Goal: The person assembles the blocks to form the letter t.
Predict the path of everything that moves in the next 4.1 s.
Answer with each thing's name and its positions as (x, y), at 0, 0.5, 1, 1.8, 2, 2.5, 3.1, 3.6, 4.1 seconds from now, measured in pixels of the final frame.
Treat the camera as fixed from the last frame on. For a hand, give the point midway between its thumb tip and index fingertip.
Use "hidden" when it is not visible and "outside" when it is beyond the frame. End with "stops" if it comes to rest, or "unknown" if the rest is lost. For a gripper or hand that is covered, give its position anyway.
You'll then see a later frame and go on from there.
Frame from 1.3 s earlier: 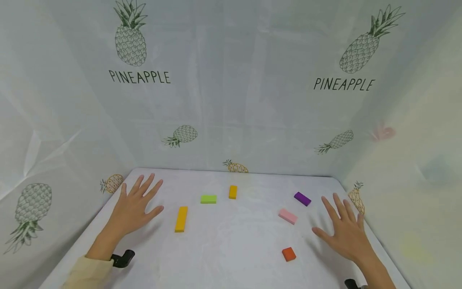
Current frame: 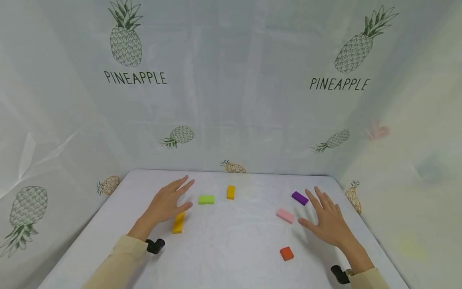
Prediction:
left hand: (191, 195) (199, 197) (207, 198) (209, 199) (209, 199) (208, 202) stops
right hand: (305, 207) (301, 207) (296, 207) (292, 208) (291, 207) (290, 209) (289, 212) (288, 214) (286, 217)

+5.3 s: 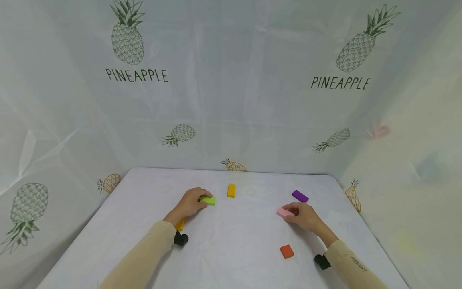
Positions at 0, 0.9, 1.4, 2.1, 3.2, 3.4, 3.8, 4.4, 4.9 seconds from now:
lime green block: (207, 200) (219, 208) (226, 214) (232, 217) stops
pink block: (285, 214) (285, 214) (285, 214) (285, 214) (286, 213) (285, 213) (285, 212) (278, 215) (268, 217)
left hand: (210, 204) (221, 212) (228, 218) (235, 222) stops
right hand: (287, 216) (286, 216) (287, 216) (287, 217) (287, 216) (286, 216) (286, 216) (280, 216) (269, 218)

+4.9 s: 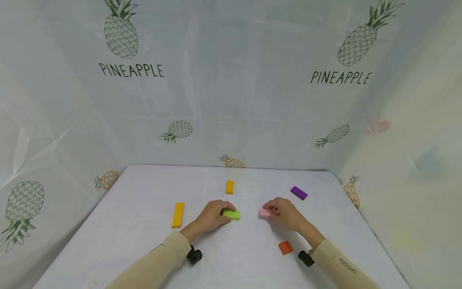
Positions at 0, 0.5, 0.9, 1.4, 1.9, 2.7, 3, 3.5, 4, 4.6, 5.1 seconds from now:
pink block: (266, 214) (259, 215) (253, 216) (248, 216) stops
left hand: (234, 218) (234, 219) (234, 218) (234, 218) (234, 218) (234, 218) (234, 219) (234, 219) (235, 218) (230, 197) (230, 189)
right hand: (268, 215) (259, 217) (253, 219) (248, 219) stops

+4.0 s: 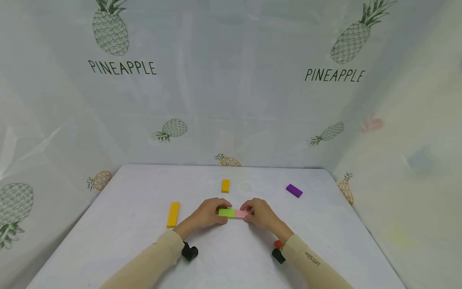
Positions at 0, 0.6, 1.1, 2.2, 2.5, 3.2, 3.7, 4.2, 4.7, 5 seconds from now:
short yellow block: (225, 186) (225, 186) (225, 186) (226, 186) (226, 188) (228, 191) (230, 194) (233, 197) (234, 201) (235, 201)
left hand: (230, 216) (225, 195) (225, 188) (227, 189) (227, 190) (228, 194) (231, 197) (235, 200) (236, 203) (236, 204)

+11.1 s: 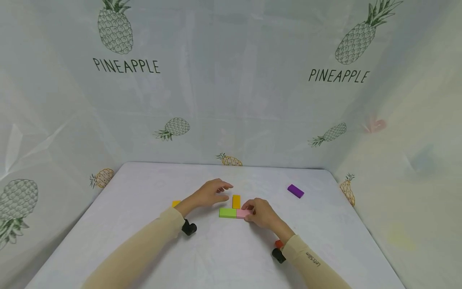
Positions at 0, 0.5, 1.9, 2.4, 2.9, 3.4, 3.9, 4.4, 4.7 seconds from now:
left hand: (231, 195) (224, 199) (186, 210) (177, 217) (176, 220) stops

